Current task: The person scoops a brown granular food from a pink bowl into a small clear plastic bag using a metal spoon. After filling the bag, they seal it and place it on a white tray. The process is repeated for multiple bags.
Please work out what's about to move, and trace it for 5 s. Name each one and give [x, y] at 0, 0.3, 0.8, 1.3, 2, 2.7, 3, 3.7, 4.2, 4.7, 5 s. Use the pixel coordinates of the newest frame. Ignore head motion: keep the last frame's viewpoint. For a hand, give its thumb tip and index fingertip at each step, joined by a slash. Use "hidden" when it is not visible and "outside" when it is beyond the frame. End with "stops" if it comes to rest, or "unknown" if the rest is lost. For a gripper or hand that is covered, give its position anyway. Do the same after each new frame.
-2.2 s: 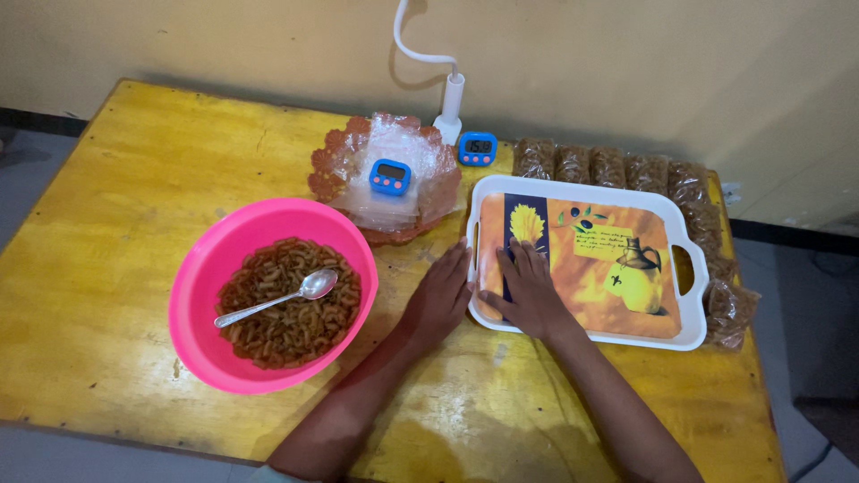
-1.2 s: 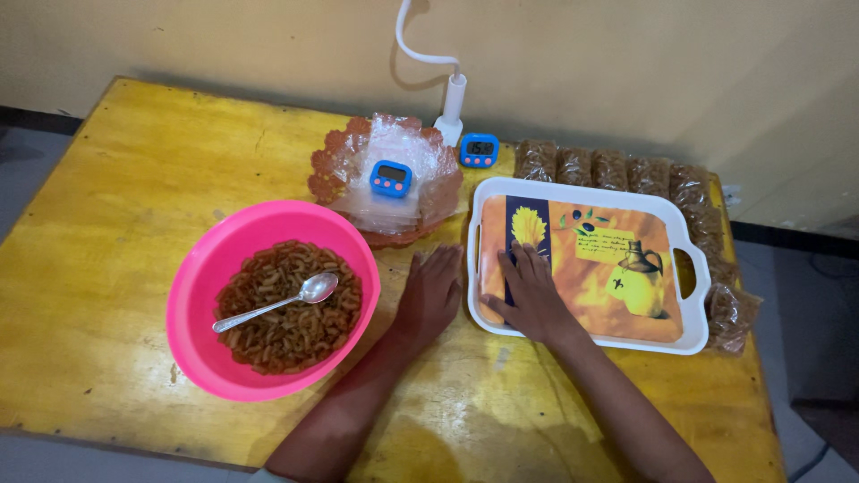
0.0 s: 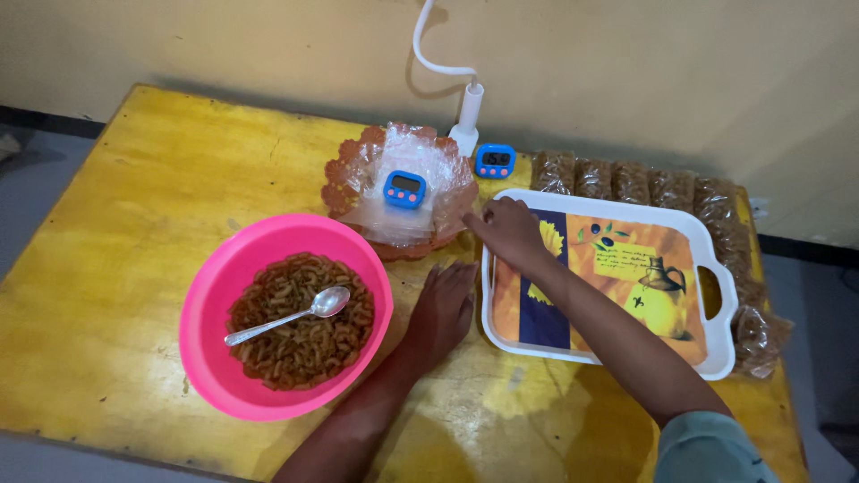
small clear plastic bag: [443, 207] [445, 208] [456, 211] [473, 262] [479, 309] [459, 365] [457, 364] [443, 329] [436, 337] [450, 366] [456, 369]
left hand: [466, 301]/[473, 265] [464, 303]/[474, 267] [458, 300]/[468, 267] [456, 267]/[447, 249] [460, 308]/[464, 273] [428, 323]/[417, 328] [427, 329]/[427, 298] [428, 340]/[420, 328] [421, 360]/[424, 344] [439, 381]/[435, 377] [449, 403]/[460, 396]
right hand: [466, 221]/[488, 227] [468, 217]/[488, 222] [479, 218]/[488, 217] [520, 286]/[514, 286] [486, 331]/[488, 290] [473, 341]/[464, 298] [461, 326]/[457, 293] [454, 318]/[453, 281] [448, 345]/[447, 297] [456, 398]/[424, 309] [457, 404]/[417, 321]

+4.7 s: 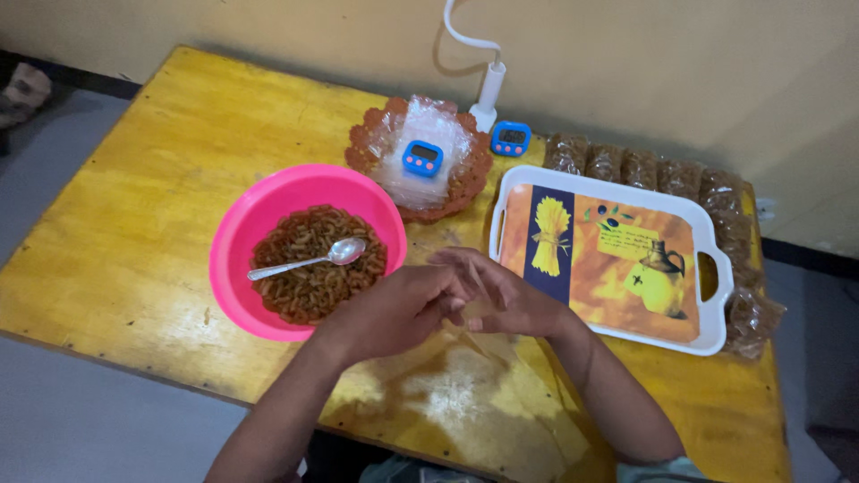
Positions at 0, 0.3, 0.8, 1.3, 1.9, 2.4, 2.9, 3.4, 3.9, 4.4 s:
small clear plastic bag: [463, 298] [469, 300] [479, 305] [481, 286] [436, 275] [444, 297] [445, 298] [426, 289] stops
left hand: [454, 306]/[450, 302] [463, 321]/[471, 318] [466, 310]/[477, 307] [453, 296]/[464, 296] [371, 276]/[381, 247] [419, 309]/[450, 280] [432, 309]/[446, 303] [376, 325]/[390, 284] [284, 294]/[284, 280] [284, 277]/[289, 267]
right hand: [467, 326]/[441, 252] [467, 332]/[433, 263] [460, 329]/[437, 264] [462, 305]/[450, 269] [459, 286]/[453, 265] [454, 298]/[440, 275] [454, 304]/[436, 278] [449, 303]/[440, 267] [440, 299]/[433, 271] [438, 299]/[431, 268]

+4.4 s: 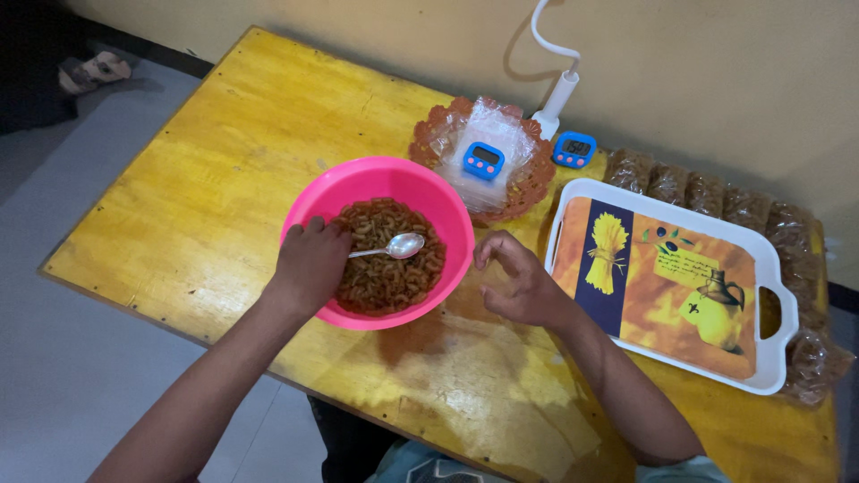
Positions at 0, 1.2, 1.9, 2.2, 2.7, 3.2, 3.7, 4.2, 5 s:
metal spoon: [372, 252] hidden [392, 259] [422, 261] [458, 256] [458, 253] [563, 281] [550, 292] [536, 270]
small clear plastic bag: [475, 284] [473, 282] [479, 280] [477, 288] [485, 284] [482, 282] hidden hidden [519, 259]
left hand: [334, 256]/[339, 246] [373, 278]/[376, 278] [374, 265]/[376, 253] [396, 269]/[403, 259] [439, 259]/[429, 261] [440, 280]/[441, 269] [517, 308]/[524, 270] [514, 307]/[522, 260] [506, 297]/[510, 280]
right hand: [484, 294]/[481, 263] [480, 291]/[479, 263] [488, 287]/[489, 262] [485, 292]/[486, 259] [482, 291]/[480, 261] [491, 287]/[485, 259] [502, 299]/[501, 265] [506, 301]/[500, 265] [524, 291]/[536, 241]

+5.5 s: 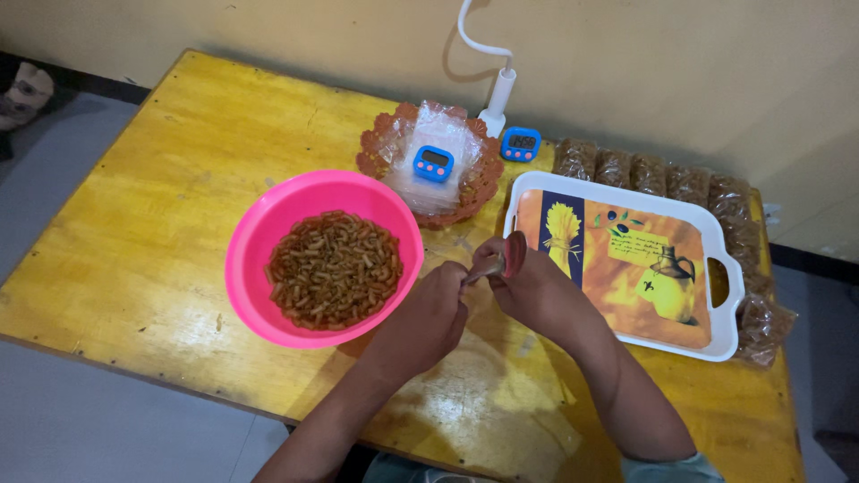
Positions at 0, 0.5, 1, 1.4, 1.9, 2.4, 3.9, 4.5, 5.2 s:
metal spoon: [483, 272] [483, 273] [401, 276] [308, 282] [306, 287] hidden [406, 264] [396, 266] [383, 268]
small clear plastic bag: [472, 275] [468, 273] [460, 280] [458, 285] [458, 282] [460, 276] [447, 282] [452, 278] [457, 274]
left hand: [458, 303]/[460, 284] [455, 306]/[457, 285] [378, 302]/[369, 298] [280, 297]/[281, 290] [288, 298]/[291, 299] [331, 281]/[333, 279] [376, 262]/[377, 267] [426, 295]/[434, 286] [352, 300]/[366, 272]
right hand: [489, 278]/[475, 264] [481, 282]/[469, 260] [482, 267]/[470, 254] [474, 272]/[463, 259] [482, 274]/[459, 255] [486, 270]/[465, 252] [466, 273]/[448, 242] [453, 279]/[439, 253] [478, 261]/[469, 245]

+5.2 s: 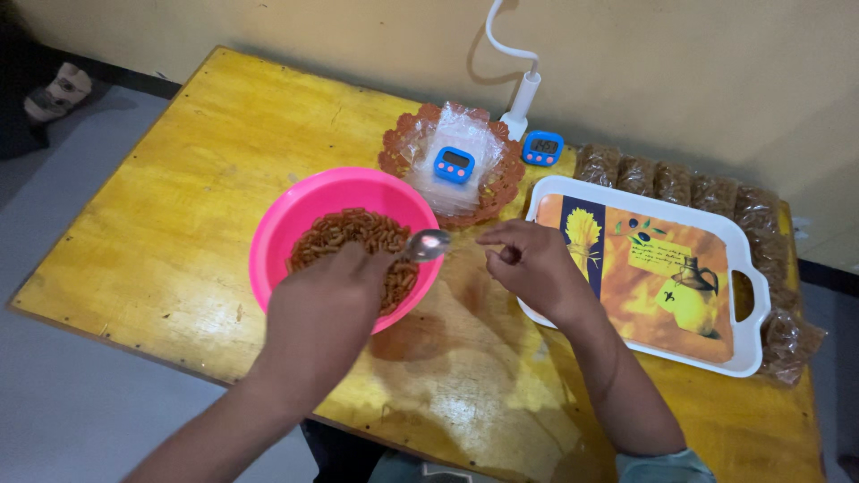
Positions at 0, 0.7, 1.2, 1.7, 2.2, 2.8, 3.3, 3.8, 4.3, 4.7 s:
metal spoon: [397, 258] [375, 254] [374, 259] [380, 263] [380, 275] [390, 279] [389, 281] [377, 270] [356, 267] [315, 268]
left hand: [365, 288]/[380, 261] [357, 267]/[358, 258] [359, 270]/[359, 263] [363, 275]/[364, 268] [389, 340]/[379, 301] [380, 336]/[374, 320] [376, 316]/[384, 273] [350, 307]/[360, 252] [323, 304]/[341, 268] [292, 289]/[300, 274]

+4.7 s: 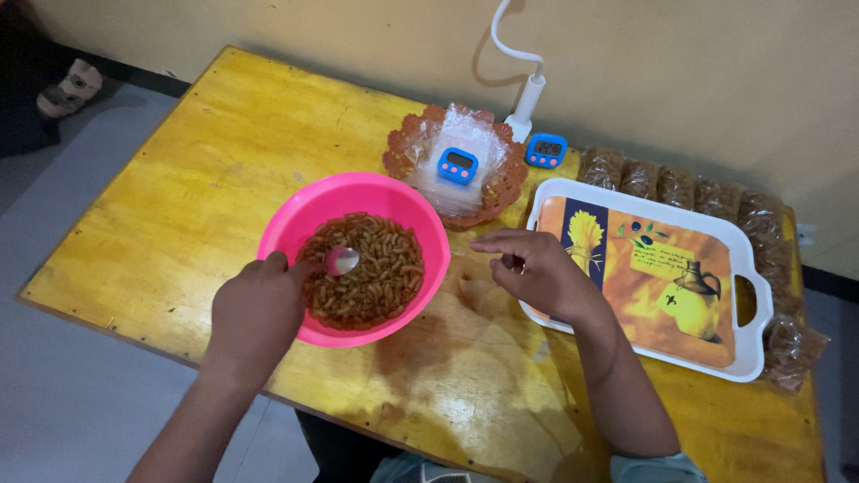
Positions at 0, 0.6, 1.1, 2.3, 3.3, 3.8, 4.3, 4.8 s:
metal spoon: [319, 267] [331, 269] [340, 271] [364, 264] [401, 268] [448, 259] [358, 259] [346, 275]
small clear plastic bag: [471, 276] [472, 277] [473, 278] [469, 277] [469, 279] [464, 283] [469, 262] [471, 239]
left hand: [296, 288]/[304, 273] [344, 285]/[352, 280] [326, 280]/[325, 285] [334, 273]/[341, 261] [363, 281]/[379, 266] [424, 276]/[428, 267] [329, 282]/[339, 263] [359, 320]/[346, 268]
right hand: [497, 266]/[476, 245] [498, 266]/[477, 244] [499, 266]/[481, 246] [495, 267]/[475, 242] [494, 267]/[475, 241] [488, 271]/[465, 242] [501, 256]/[477, 226] [503, 232]/[481, 203]

